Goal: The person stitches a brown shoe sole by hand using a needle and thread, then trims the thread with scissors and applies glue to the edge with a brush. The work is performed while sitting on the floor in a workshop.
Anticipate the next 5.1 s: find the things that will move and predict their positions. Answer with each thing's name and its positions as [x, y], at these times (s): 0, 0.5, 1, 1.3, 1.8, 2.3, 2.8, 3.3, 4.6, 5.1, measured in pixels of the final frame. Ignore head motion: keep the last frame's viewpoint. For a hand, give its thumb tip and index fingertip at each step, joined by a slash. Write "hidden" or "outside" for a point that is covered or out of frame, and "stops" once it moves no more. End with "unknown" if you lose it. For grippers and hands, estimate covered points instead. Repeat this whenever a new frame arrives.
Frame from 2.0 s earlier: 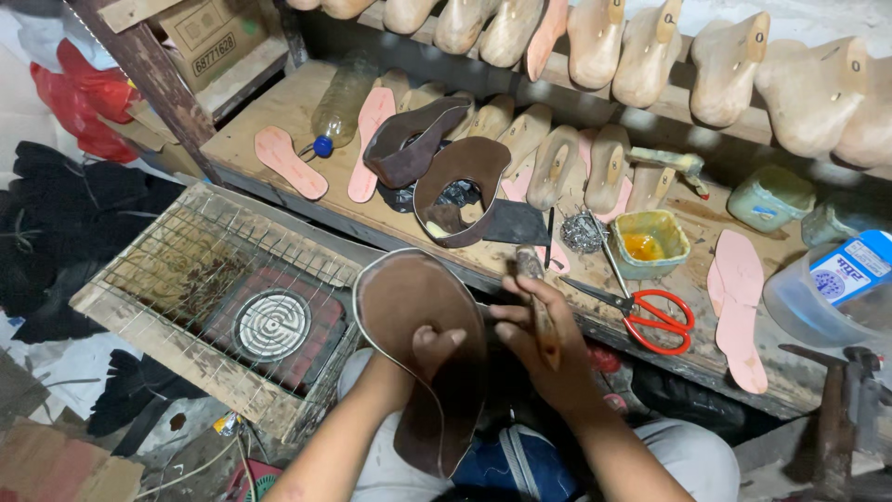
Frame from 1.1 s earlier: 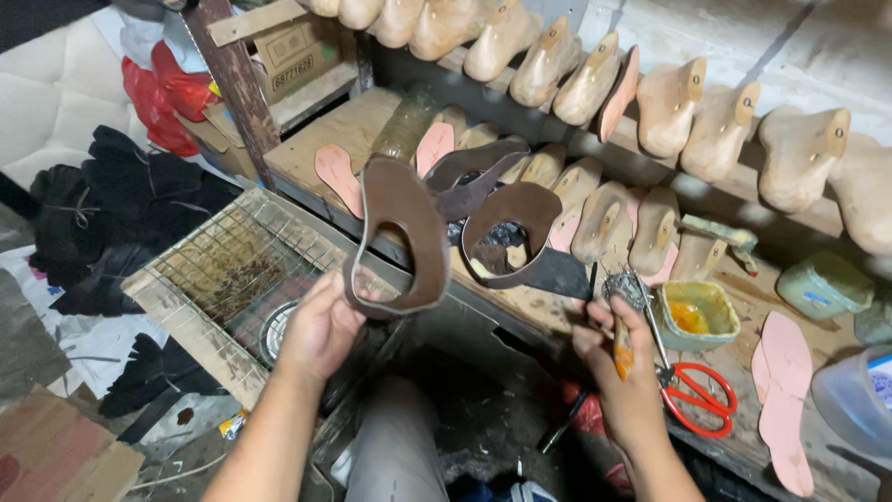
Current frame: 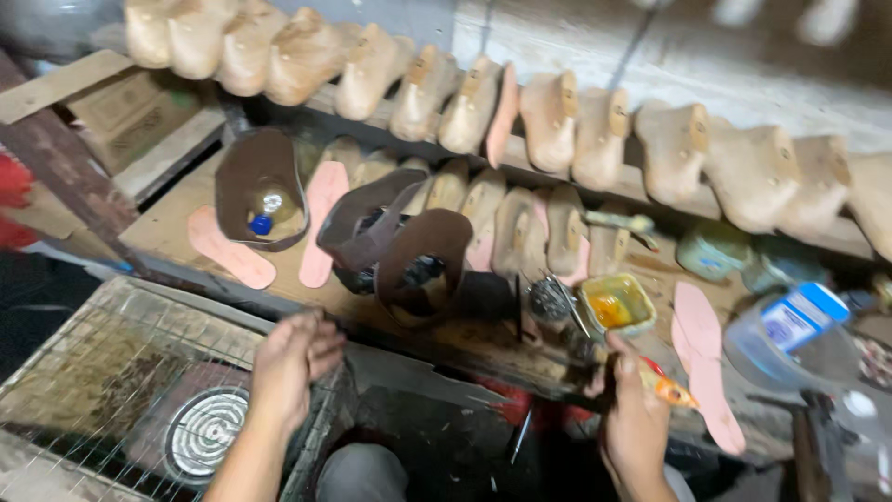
brown leather shoe upper: [421, 265] [421, 265] [421, 265] [421, 256] [496, 310] [567, 432] [499, 481] outside outside outside
wooden-handled glue brush: [641, 374] [629, 289] [614, 288] [621, 295] stops
left hand: [310, 316]/[322, 315] [391, 410]/[400, 404] [401, 329]/[406, 334] [403, 289]/[406, 297] [417, 350]/[431, 333] [424, 392]/[435, 368] [444, 416]/[429, 361] [462, 447]/[451, 390] [437, 425]/[456, 404] [438, 416]/[457, 405]
right hand: [629, 360]/[610, 342] [641, 278]/[632, 278] [667, 303]/[687, 292] [569, 399]/[558, 419] [516, 352]/[509, 329] [520, 385]/[510, 370] [534, 398]/[529, 350] [497, 489]/[487, 419] [481, 439]/[505, 430] [480, 440]/[479, 425]

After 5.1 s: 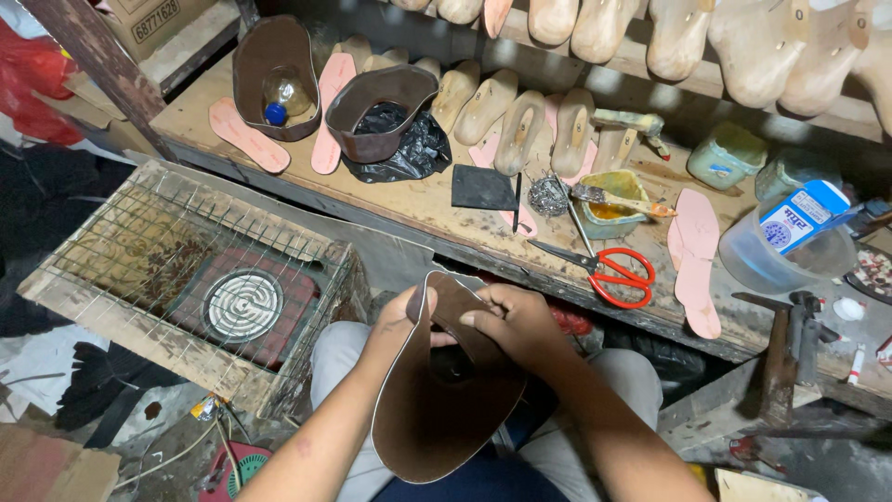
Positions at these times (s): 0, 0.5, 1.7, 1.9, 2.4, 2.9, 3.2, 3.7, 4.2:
brown leather shoe upper: [443, 379] [436, 372] [448, 377] [442, 373] [441, 394] [456, 384] [454, 389] [413, 345] [403, 347]
left hand: [430, 294]/[451, 291] [456, 304]/[455, 281] [450, 300]/[449, 286] [433, 293]/[426, 270] [440, 336]/[445, 299] [448, 305]/[438, 297] [441, 309]/[430, 303] [447, 324]/[454, 306] [475, 308]/[468, 303]
right hand: [469, 319]/[470, 308] [469, 303]/[467, 292] [463, 312]/[459, 290] [470, 330]/[466, 294] [482, 339]/[464, 314] [471, 314]/[479, 305] [485, 328]/[478, 310] [474, 306]/[475, 286] [461, 326]/[467, 303]

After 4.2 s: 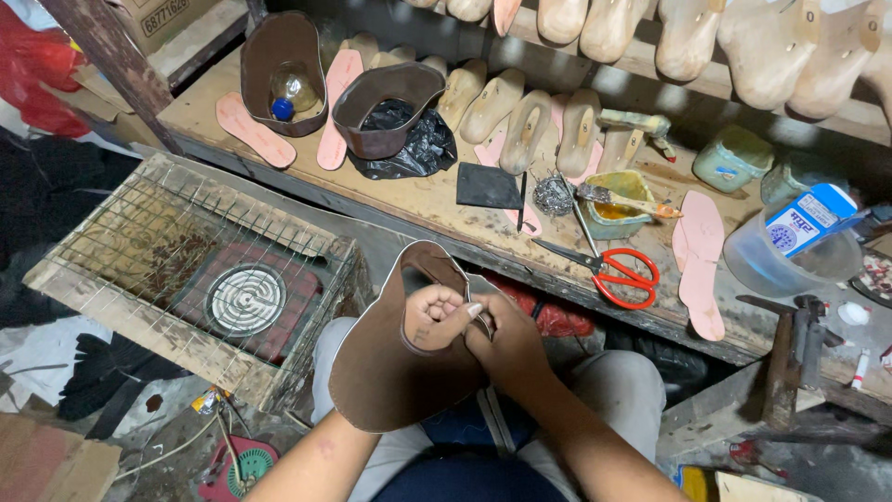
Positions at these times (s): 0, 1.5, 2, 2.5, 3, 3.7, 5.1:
brown leather shoe upper: [407, 343] [415, 357] [378, 296] [353, 362] [368, 375] [425, 386] [485, 409]
left hand: [479, 305]/[473, 301] [442, 327]/[440, 301] [309, 325]/[308, 326] [412, 324]/[406, 329] [431, 327]/[436, 317] [438, 344]/[438, 308] [456, 324]/[449, 312]
right hand: [465, 323]/[472, 301] [478, 323]/[460, 300] [437, 296]/[433, 288] [405, 320]/[414, 305] [411, 320]/[418, 306] [443, 326]/[423, 300] [460, 347]/[473, 341]

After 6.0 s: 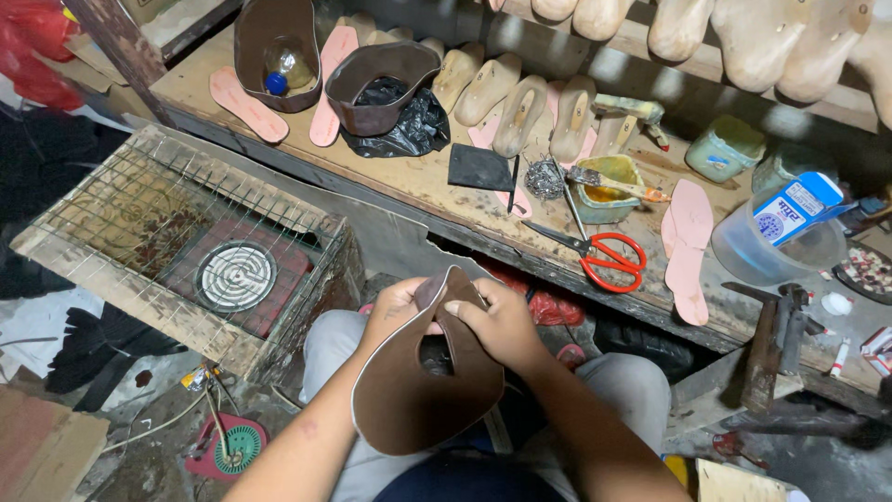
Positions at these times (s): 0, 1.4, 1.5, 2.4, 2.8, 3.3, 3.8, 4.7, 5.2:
brown leather shoe upper: [426, 365] [371, 354] [374, 356] [383, 365] [378, 365] [380, 367] [425, 363] [440, 399] [449, 377]
left hand: [445, 302]/[454, 288] [444, 310]/[439, 329] [447, 310]/[443, 318] [433, 326]/[431, 334] [437, 326]/[440, 330] [432, 322]/[441, 321] [438, 329]/[443, 311] [444, 311]/[446, 301] [425, 274]/[428, 278]
right hand: [453, 307]/[456, 300] [429, 324]/[431, 305] [432, 336]/[430, 311] [446, 321]/[443, 314] [430, 328]/[435, 326] [440, 323]/[428, 322] [456, 318]/[459, 297] [460, 328]/[471, 320] [469, 314]/[468, 309]

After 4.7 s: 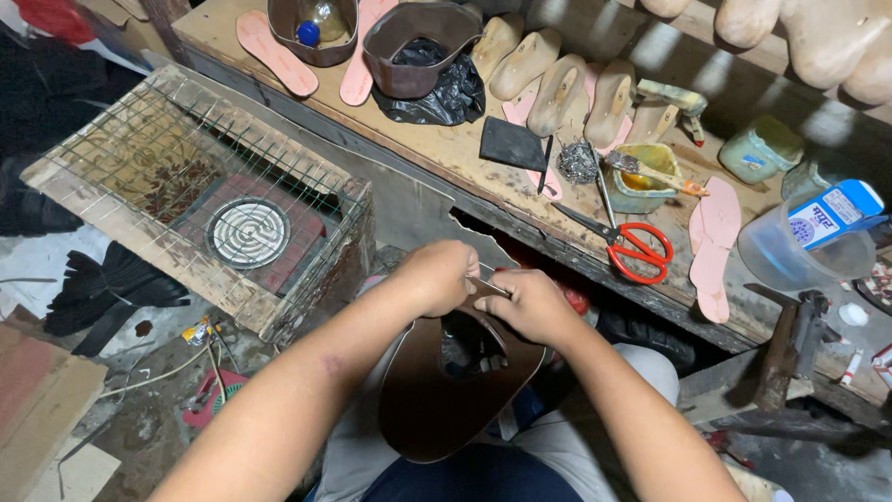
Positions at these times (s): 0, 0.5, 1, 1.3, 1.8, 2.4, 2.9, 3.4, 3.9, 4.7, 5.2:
brown leather shoe upper: [454, 374] [465, 353] [400, 334] [391, 329] [387, 328] [388, 327] [437, 358] [466, 370] [462, 369] [473, 357] [462, 356]
left hand: [466, 287]/[469, 277] [450, 248]/[452, 252] [449, 280]/[437, 291] [458, 293]/[445, 308] [449, 298]/[447, 302] [446, 291]/[448, 296] [454, 292]/[451, 265] [475, 283]/[475, 266] [485, 282]/[478, 273] [480, 284]/[488, 263] [482, 280]/[485, 279]
right hand: [480, 306]/[492, 298] [491, 292]/[490, 288] [448, 296]/[456, 289] [446, 312]/[439, 301] [458, 293]/[452, 295] [444, 310]/[444, 292] [467, 303]/[466, 291] [492, 302]/[498, 286] [490, 292]/[495, 284] [503, 292]/[499, 275] [488, 284]/[495, 274]

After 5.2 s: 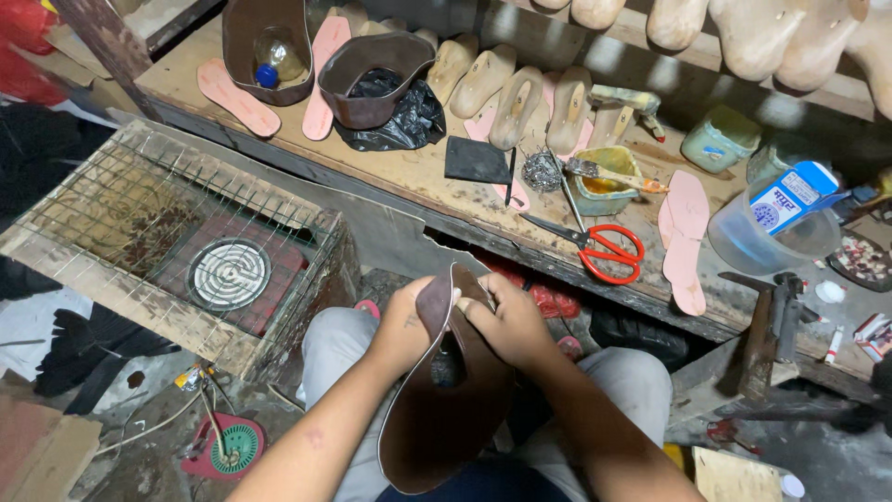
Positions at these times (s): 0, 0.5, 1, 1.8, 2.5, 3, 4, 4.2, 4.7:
brown leather shoe upper: [446, 379] [448, 372] [448, 376] [433, 383] [428, 337] [439, 291] [451, 309] [453, 298] [435, 339]
left hand: [458, 301]/[462, 300] [445, 291]/[450, 276] [454, 296]/[451, 279] [447, 297]/[447, 291] [454, 301]/[458, 280] [460, 284]/[473, 256] [448, 304]/[452, 302] [446, 310]/[452, 302] [440, 313]/[441, 302]
right hand: [465, 304]/[472, 293] [467, 308]/[470, 299] [465, 305]/[469, 292] [458, 325]/[461, 305] [465, 305]/[462, 290] [470, 284]/[461, 273] [455, 303]/[456, 287] [462, 302]/[464, 279] [452, 311]/[456, 289]

